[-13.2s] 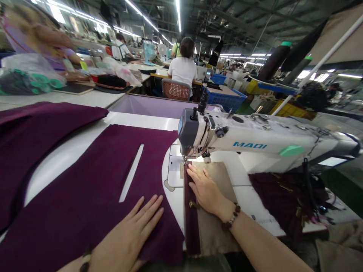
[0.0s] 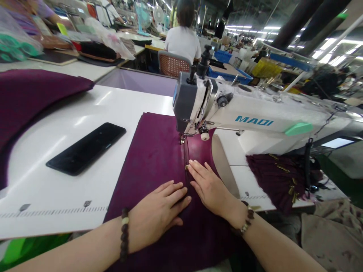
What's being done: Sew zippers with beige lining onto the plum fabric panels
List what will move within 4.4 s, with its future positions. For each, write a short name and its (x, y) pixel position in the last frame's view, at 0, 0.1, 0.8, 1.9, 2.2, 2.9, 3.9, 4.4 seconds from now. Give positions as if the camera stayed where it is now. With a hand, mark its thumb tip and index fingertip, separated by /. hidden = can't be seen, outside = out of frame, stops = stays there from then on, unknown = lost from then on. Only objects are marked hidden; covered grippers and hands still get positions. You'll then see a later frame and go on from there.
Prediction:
plum fabric panel with zipper slit: (179, 193) (180, 193) (181, 184) (175, 161) (175, 157) (174, 155) (176, 154) (175, 150)
zipper with beige lining: (222, 165) (224, 165) (222, 159) (215, 147) (215, 144) (216, 144) (217, 145) (215, 142)
left hand: (186, 221)/(192, 201) (188, 221)/(193, 200) (185, 209)/(191, 193) (180, 174)/(187, 166) (179, 169)/(186, 161) (178, 177)/(184, 162) (182, 179)/(187, 162) (183, 177)/(187, 160)
right hand: (195, 181)/(187, 168) (196, 181)/(188, 167) (193, 175)/(187, 161) (189, 150)/(185, 141) (188, 147)/(185, 141) (186, 152)/(185, 140) (189, 150)/(185, 140) (188, 148)/(184, 141)

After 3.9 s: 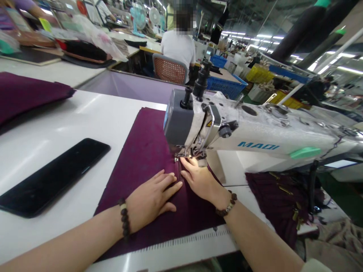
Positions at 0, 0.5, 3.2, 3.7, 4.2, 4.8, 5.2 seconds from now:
plum fabric panel with zipper slit: (169, 175) (168, 171) (221, 176) (223, 177) (219, 162) (221, 159) (221, 159)
zipper with beige lining: (216, 165) (214, 161) (196, 216) (198, 218) (216, 206) (213, 209) (213, 210)
left hand: (176, 208)/(182, 185) (177, 205)/(182, 182) (159, 172)/(170, 166) (172, 165)/(171, 168) (165, 176)/(171, 177) (178, 168)/(175, 165) (175, 175)/(172, 162)

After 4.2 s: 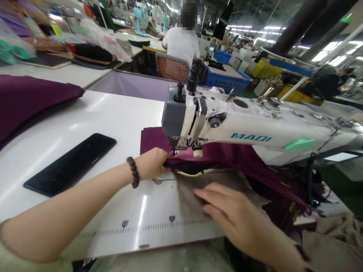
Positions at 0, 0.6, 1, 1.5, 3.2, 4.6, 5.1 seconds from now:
plum fabric panel with zipper slit: (216, 155) (217, 152) (217, 152) (217, 153) (217, 165) (211, 164) (212, 164)
zipper with beige lining: (210, 193) (209, 198) (209, 198) (208, 197) (209, 163) (211, 158) (212, 158)
left hand: (165, 167)/(171, 168) (177, 159)/(175, 157) (174, 166)/(172, 155) (177, 175)/(173, 161) (178, 165)/(174, 169) (176, 183)/(173, 161) (177, 183)/(176, 160)
right hand: (217, 196)/(206, 189) (178, 194)/(179, 170) (177, 195)/(177, 171) (177, 195)/(173, 168) unknown

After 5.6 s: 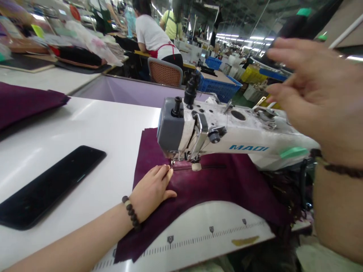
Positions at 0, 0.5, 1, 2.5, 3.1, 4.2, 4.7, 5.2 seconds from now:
plum fabric panel with zipper slit: (210, 175) (210, 175) (210, 174) (208, 173) (209, 174) (209, 170) (205, 166) (189, 207)
zipper with beige lining: (205, 167) (207, 167) (206, 164) (210, 166) (211, 166) (210, 164) (195, 161) (184, 192)
left hand: (174, 194)/(173, 171) (175, 194)/(174, 172) (176, 190)/(173, 167) (176, 191)/(171, 169) (176, 190)/(171, 169) (176, 185)/(171, 166) (172, 186)/(171, 165) (172, 191)/(174, 177)
right hand: (278, 83)/(262, 101) (264, 76)/(279, 95) unknown

